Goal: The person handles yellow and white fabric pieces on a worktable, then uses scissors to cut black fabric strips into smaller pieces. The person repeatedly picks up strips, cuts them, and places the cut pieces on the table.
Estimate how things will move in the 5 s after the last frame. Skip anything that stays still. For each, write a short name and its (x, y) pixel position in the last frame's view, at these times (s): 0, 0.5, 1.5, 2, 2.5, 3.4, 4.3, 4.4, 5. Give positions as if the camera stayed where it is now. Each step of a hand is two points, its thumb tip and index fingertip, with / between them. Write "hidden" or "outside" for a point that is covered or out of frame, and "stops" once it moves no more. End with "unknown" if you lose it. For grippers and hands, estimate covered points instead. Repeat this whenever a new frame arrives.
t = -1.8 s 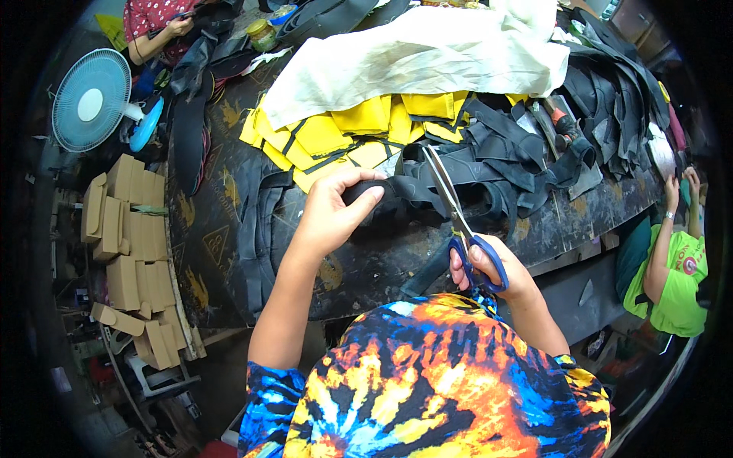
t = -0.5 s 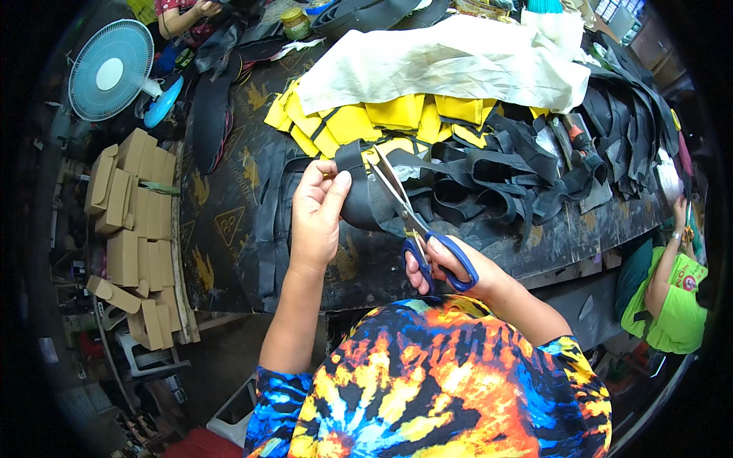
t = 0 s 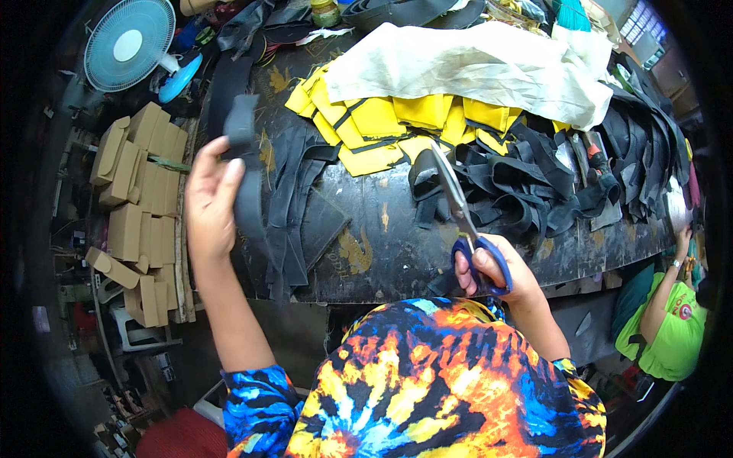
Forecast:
blue-handled scissors: (464, 223) (512, 213) (423, 238) (414, 226) (480, 205) (473, 244) (439, 221) (456, 209) (502, 209)
black fabric strip: (249, 189) (285, 212) hidden hidden hidden hidden hidden hidden hidden
black fabric strip: hidden hidden (360, 176) (358, 188) (289, 203) hidden hidden hidden hidden
black fabric strip: hidden hidden hidden hidden hidden (382, 168) (307, 181) (231, 160) (285, 204)
left hand: (239, 166)/(234, 141) (281, 175)/(264, 146) (353, 187)/(346, 153) (348, 196)/(337, 161) (282, 195)/(286, 170) (380, 148)/(374, 146) (292, 166)/(273, 129) (226, 177)/(204, 130) (279, 176)/(270, 171)
right hand: (471, 253)/(462, 266) (528, 241)/(495, 253) (440, 267)/(423, 283) (415, 247)/(412, 269) (495, 230)/(470, 252) (482, 272)/(467, 282) (442, 244)/(437, 266) (462, 230)/(450, 255) (514, 224)/(485, 248)

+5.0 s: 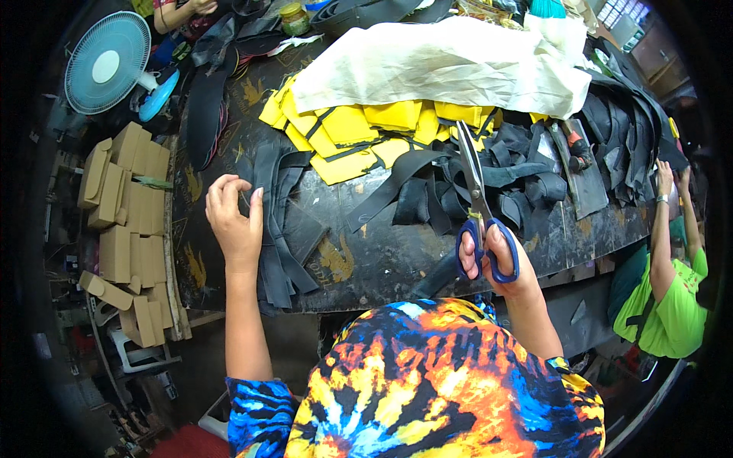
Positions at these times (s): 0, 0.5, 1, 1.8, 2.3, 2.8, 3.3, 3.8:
blue-handled scissors: (480, 207) (495, 214) (442, 241) (410, 242) (383, 236) (425, 210) (480, 198) (472, 217)
black fabric strip: (405, 168) (426, 179) (343, 191) (309, 185) (311, 190) (204, 222) hidden hidden
left hand: (257, 190)/(247, 187) (421, 171)/(421, 147) (338, 198)/(339, 171) (313, 193)/(306, 162) (314, 198)/(303, 169) (199, 210)/(183, 166) (307, 179)/(305, 148) (361, 193)/(351, 188)
right hand: (493, 222)/(466, 248) (508, 232)/(478, 253) (455, 271)/(444, 280) (437, 255)/(421, 293) (390, 249)/(388, 282) (439, 226)/(424, 257) (498, 218)/(465, 245) (489, 241)/(460, 261)

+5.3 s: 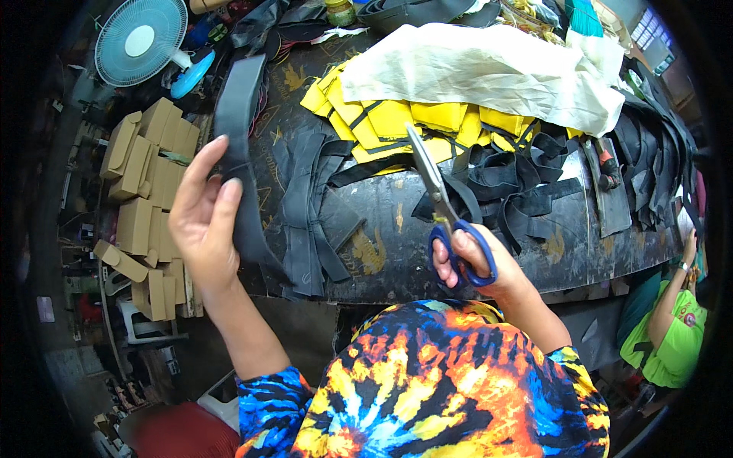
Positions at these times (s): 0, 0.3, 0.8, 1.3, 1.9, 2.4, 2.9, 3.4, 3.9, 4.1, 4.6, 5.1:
blue-handled scissors: (444, 211) (486, 208) (500, 214) (478, 248) (445, 235) (449, 222) (493, 217) (518, 217) (518, 224) (516, 228) (456, 233) (439, 223)
black fabric strip: (238, 172) (302, 189) hidden hidden hidden hidden hidden hidden hidden hidden hidden hidden
black fabric strip: (395, 164) (395, 164) (453, 177) (434, 179) (400, 173) (356, 176) (310, 202) hidden hidden hidden hidden hidden
black fabric strip: hidden hidden hidden hidden hidden hidden hidden (450, 173) (466, 169) (459, 179) (401, 181) (392, 189)
left hand: (235, 188)/(216, 148) (303, 182)/(287, 148) (422, 177)/(426, 161) (414, 182)/(407, 173) (377, 173)/(378, 161) (315, 176)/(311, 157) (307, 186)/(300, 157) (443, 133)/(437, 132) (466, 195)/(451, 173) (466, 187)/(447, 166) (393, 176)/(397, 147) (386, 187)/(373, 150)
right hand: (452, 230)/(438, 258) (503, 233)/(473, 256) (514, 232)/(481, 257) (483, 268)/(474, 284) (453, 254)/(438, 276) (449, 251)/(446, 271) (509, 240)/(483, 265) (535, 238)/(497, 261) (527, 245)/(499, 261) (527, 254)/(496, 269) (466, 249)/(447, 276) (438, 247)/(429, 264)

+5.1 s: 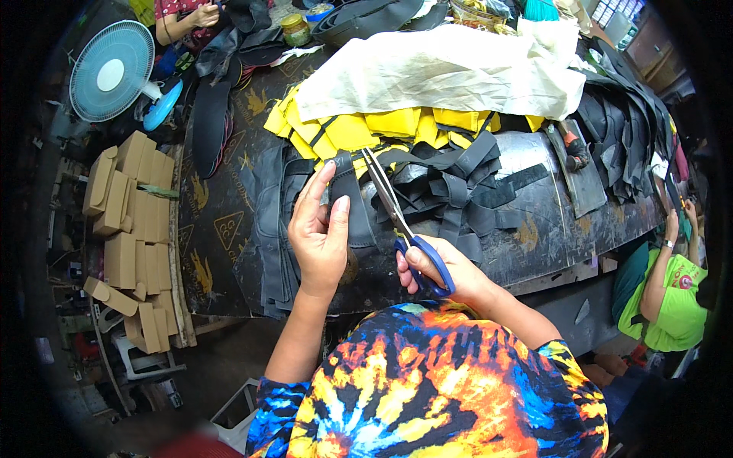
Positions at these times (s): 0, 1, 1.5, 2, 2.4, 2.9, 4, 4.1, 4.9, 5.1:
blue-handled scissors: (402, 228) (467, 204) (476, 207) (472, 216) (450, 241) (430, 243) (453, 207) (453, 209) (490, 210) (480, 210)
black fabric strip: (350, 200) (275, 230) hidden hidden hidden hidden hidden hidden hidden hidden
black fabric strip: hidden (408, 160) (407, 162) (410, 195) (395, 201) (369, 205) (267, 214) (272, 224) (265, 208) hidden
left hand: (345, 200)/(328, 166) (273, 201)/(261, 169) (413, 163)/(399, 145) (409, 219)/(416, 188) (385, 209)/(392, 186) (359, 201)/(351, 169) (243, 209)/(238, 179) (251, 212)/(248, 185) (388, 207)/(392, 175) (386, 191)/(388, 175)
right hand: (402, 252)/(398, 269) (479, 219)/(454, 245) (493, 227)/(466, 248) (487, 234)/(465, 258) (465, 266)/(452, 281) (447, 264)/(432, 287) (466, 224)/(448, 251) (468, 225)/(449, 252) (507, 223)/(471, 250) (498, 228)/(465, 252)

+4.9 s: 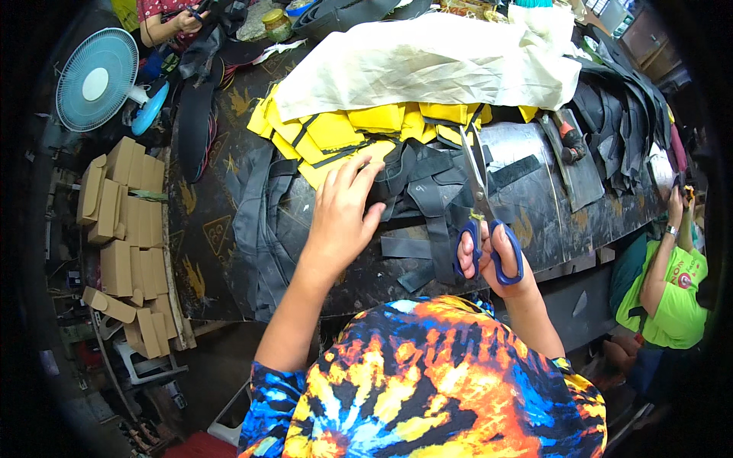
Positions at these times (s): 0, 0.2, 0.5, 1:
blue-handled scissors: (482, 206) (472, 207) (446, 224) (399, 242)
black fabric strip: (393, 177) (393, 176) (327, 148) (341, 158)
left hand: (377, 205)/(379, 172) (374, 190)/(375, 173) (311, 142)/(306, 123) (299, 163)/(296, 143)
right hand: (500, 220)/(464, 247) (491, 226)/(457, 250) (459, 253)/(440, 267) (419, 270)/(401, 284)

